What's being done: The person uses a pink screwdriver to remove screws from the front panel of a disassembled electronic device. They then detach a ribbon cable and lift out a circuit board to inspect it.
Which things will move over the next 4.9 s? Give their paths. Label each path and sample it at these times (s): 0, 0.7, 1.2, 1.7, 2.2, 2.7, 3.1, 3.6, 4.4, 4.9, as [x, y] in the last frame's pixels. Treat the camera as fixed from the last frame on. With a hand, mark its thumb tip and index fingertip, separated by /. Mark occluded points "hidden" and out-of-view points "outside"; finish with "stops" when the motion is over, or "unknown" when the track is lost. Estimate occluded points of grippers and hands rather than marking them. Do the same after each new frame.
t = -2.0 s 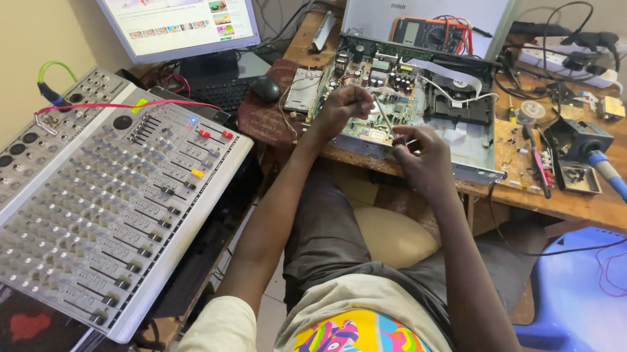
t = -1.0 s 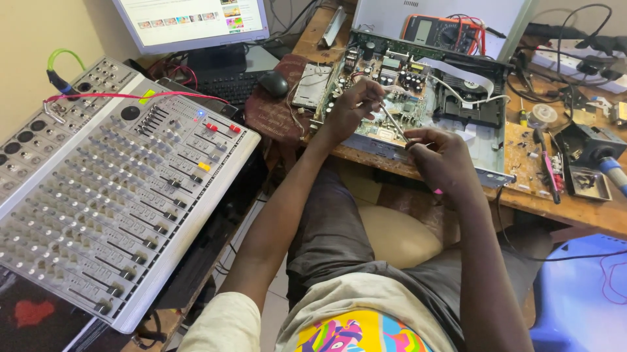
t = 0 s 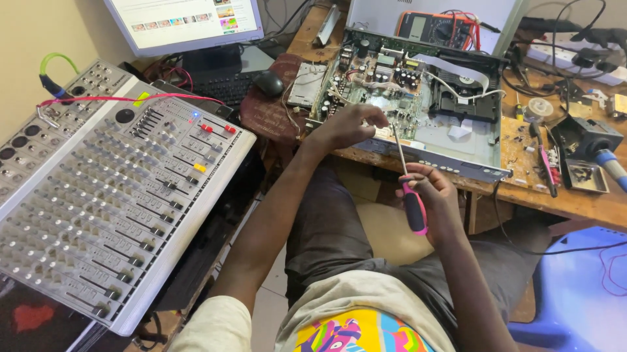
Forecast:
pink and black screwdriver: [408, 187] [388, 205] [385, 196] [383, 195] [378, 195] [372, 192] [375, 194] stops
left hand: [372, 128]/[385, 125] [370, 143]/[383, 139] [372, 143]/[384, 141] [375, 144]/[385, 141] [382, 145]/[387, 138] [383, 145]/[388, 138] [383, 145]/[388, 138] [379, 148]/[388, 141] stops
right hand: [411, 182]/[409, 167] [390, 208]/[391, 193] [386, 197]/[387, 184] [384, 197]/[385, 185] [371, 189]/[377, 186] [379, 188]/[372, 182] [380, 191]/[377, 189] [368, 198]/[373, 202] [384, 189]/[369, 194] [372, 192]/[376, 195]

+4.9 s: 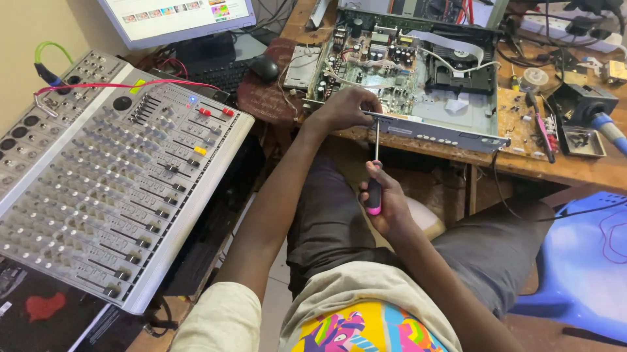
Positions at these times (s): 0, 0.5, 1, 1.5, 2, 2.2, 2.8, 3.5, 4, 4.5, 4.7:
pink and black screwdriver: [376, 168] [376, 168] [373, 165] [368, 167] [369, 166] [370, 165] [368, 166] [370, 165] [375, 171] [434, 98] [424, 106]
left hand: [374, 123]/[378, 115] [375, 122]/[379, 114] [371, 121]/[378, 114] [363, 117]/[378, 114] [361, 116]/[377, 114] [359, 115]/[376, 113] [360, 118]/[375, 114] [359, 117]/[376, 114] [372, 122]/[378, 109] [378, 116]/[376, 111] [376, 116]/[376, 110]
right hand: [369, 165]/[373, 168] [379, 161]/[368, 168] [384, 158]/[362, 165] [366, 156]/[362, 167] [378, 155]/[360, 165] [379, 154]/[359, 164] [378, 155]/[356, 162] [376, 149]/[364, 161] [379, 157]/[366, 168] [420, 112]/[424, 96] [417, 120]/[417, 105]

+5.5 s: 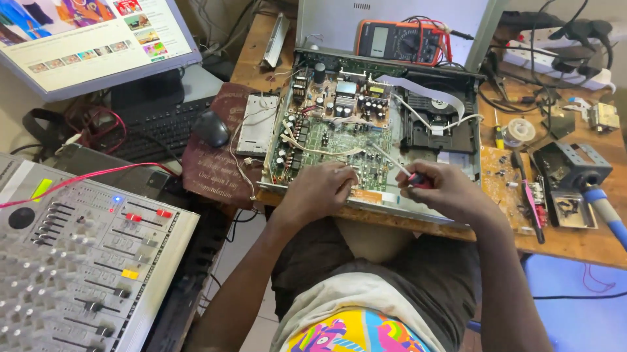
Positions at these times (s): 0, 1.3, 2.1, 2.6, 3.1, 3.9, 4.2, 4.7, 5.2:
pink and black screwdriver: [409, 176] [473, 139] [532, 131] [499, 134] [500, 127] [502, 116] stops
orange circuit board: [506, 188] [506, 188] [506, 188] [506, 188] [506, 188] [506, 188] [499, 187] [516, 175] [427, 115]
pink and black toothbrush: [528, 197] [528, 197] [528, 197] [528, 197] [528, 197] [528, 197] [532, 186] [561, 169] [502, 126]
flat white ribbon cable: [423, 90] [423, 90] [419, 85] [415, 82] [404, 71] [372, 67] [378, 88] stops
white wire bundle: [437, 129] [437, 129] [437, 125] [438, 110] [408, 56] [321, 91] [346, 121] [374, 124] [374, 124]
left hand: [353, 185]/[351, 185] [415, 150]/[423, 118] [421, 142]/[426, 111] [423, 108]/[421, 107] [379, 81]/[389, 74] [351, 77]/[335, 70] [361, 141]/[346, 107] [469, 176]/[461, 149] [406, 108]/[412, 109]
right hand: [406, 192]/[396, 178] [461, 150]/[467, 135] [511, 141]/[528, 125] [497, 138]/[502, 122] [488, 109]/[492, 102] [518, 193]/[539, 174] [530, 196]/[542, 177] [555, 177]/[563, 158] [497, 142]/[501, 129]

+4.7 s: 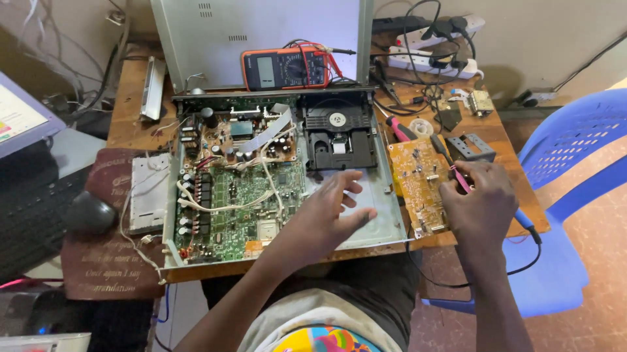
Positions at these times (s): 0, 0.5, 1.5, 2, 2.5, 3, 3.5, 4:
orange circuit board: [423, 186] [315, 144] [313, 165] [306, 167] [302, 172] [298, 173] [295, 175] [285, 181]
pink and black toothbrush: [458, 173] [393, 144] [414, 184] stops
left hand: [374, 213]/[363, 179] [299, 150]/[307, 148] [292, 194]/[275, 178] [269, 178]/[272, 172] stops
right hand: [454, 183]/[456, 163] [395, 162]/[397, 147] [361, 183]/[361, 163] [368, 180]/[364, 161] [366, 182]/[363, 162] [367, 182]/[362, 161] [365, 184]/[362, 163] [362, 185]/[359, 166]

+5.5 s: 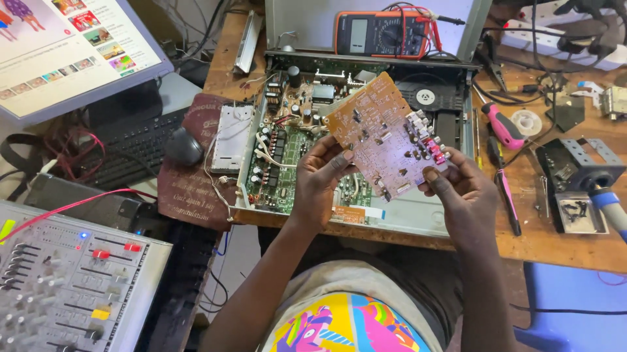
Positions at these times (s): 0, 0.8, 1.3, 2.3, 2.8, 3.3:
orange circuit board: [385, 137] [387, 145] [387, 140] [432, 164] [412, 175] [427, 170]
left hand: [351, 154]/[347, 134] [358, 149]/[379, 126] [348, 131]/[373, 149] [388, 153]/[391, 135] [390, 142]/[407, 125] [396, 136]/[400, 128]
right hand: [430, 174]/[440, 150] [393, 200]/[401, 179] [384, 204]/[388, 196] [483, 199]/[490, 192] [442, 214]/[447, 220] [454, 192]/[460, 210]

